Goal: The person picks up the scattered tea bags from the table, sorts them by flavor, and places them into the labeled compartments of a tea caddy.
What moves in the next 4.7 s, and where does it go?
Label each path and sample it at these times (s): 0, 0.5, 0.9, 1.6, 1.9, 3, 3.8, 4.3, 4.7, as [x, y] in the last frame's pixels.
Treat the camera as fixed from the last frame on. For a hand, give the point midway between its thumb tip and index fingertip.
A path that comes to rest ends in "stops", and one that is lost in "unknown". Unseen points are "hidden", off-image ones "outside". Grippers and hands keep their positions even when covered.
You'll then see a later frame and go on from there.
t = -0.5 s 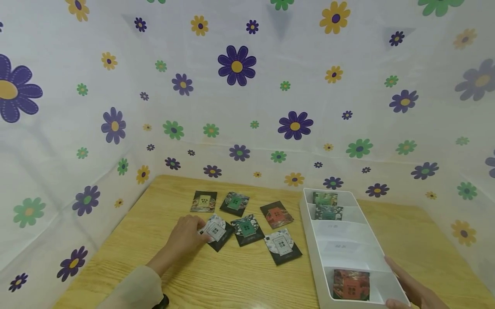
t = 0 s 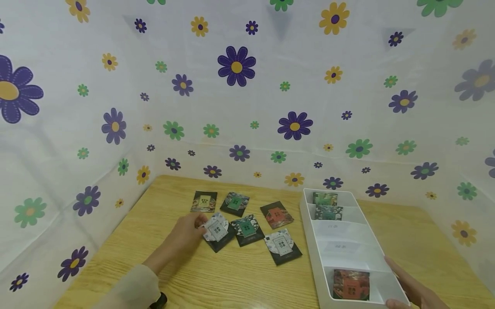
white and black tea bag: [219, 233] [213, 231] [223, 224] [274, 214] [301, 214] [336, 225] [337, 232] [339, 232] [332, 232]
left hand: [210, 224] [208, 215] [218, 208] [266, 197] [292, 197] [329, 207] [334, 218] [331, 222] [325, 215]

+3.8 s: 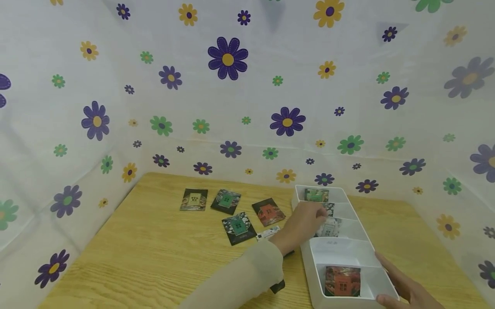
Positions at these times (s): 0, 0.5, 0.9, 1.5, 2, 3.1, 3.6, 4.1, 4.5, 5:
white and black tea bag: [268, 235] [268, 235] [268, 235] [268, 235] [268, 235] [280, 252] [280, 253] [276, 248] [269, 243] [272, 225]
left hand: [326, 215] [323, 219] [317, 212] [274, 201] [266, 222] [272, 240] [274, 242] [271, 231] [267, 227] [266, 208]

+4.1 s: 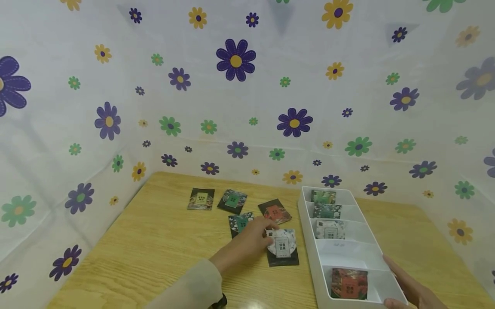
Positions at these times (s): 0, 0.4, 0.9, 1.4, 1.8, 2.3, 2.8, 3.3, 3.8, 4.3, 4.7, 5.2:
white and black tea bag: [282, 247] [275, 243] [279, 225] [304, 216] [327, 213] [330, 222] [333, 228] [335, 229] [335, 229] stops
left hand: [277, 232] [273, 227] [272, 209] [295, 200] [316, 198] [323, 207] [329, 215] [329, 220] [327, 218] [316, 211] [270, 197] [239, 201]

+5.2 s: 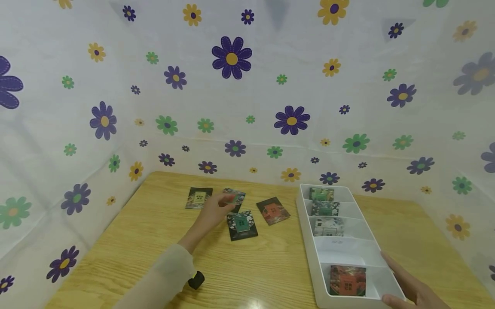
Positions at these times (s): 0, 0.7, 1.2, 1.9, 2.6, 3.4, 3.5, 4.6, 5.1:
teal tea bag with white flowers: [242, 225] [242, 225] [243, 225] [243, 225] [243, 226] [243, 227] [243, 227] [272, 199] [300, 191]
left hand: [237, 200] [236, 213] [237, 219] [237, 220] [236, 219] [239, 215] [239, 214] [263, 186] [289, 179]

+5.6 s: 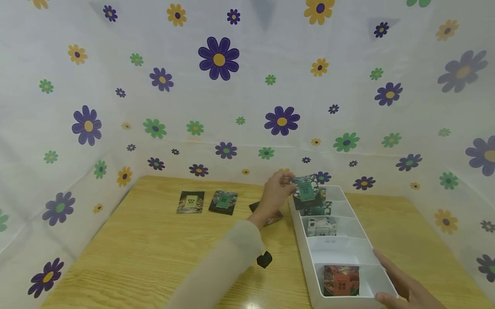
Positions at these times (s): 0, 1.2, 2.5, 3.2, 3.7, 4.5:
teal tea bag with white flowers: [307, 191] [317, 206] stops
left hand: [295, 180] [311, 197] [253, 186] [221, 183] [219, 185] [223, 195]

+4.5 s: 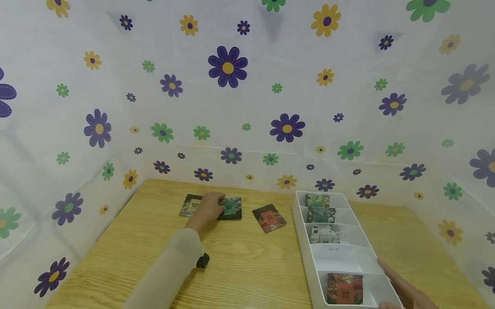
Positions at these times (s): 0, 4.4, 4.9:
green and black tea bag: [230, 208] [336, 241] [340, 253]
left hand: [227, 200] [327, 223] [335, 235]

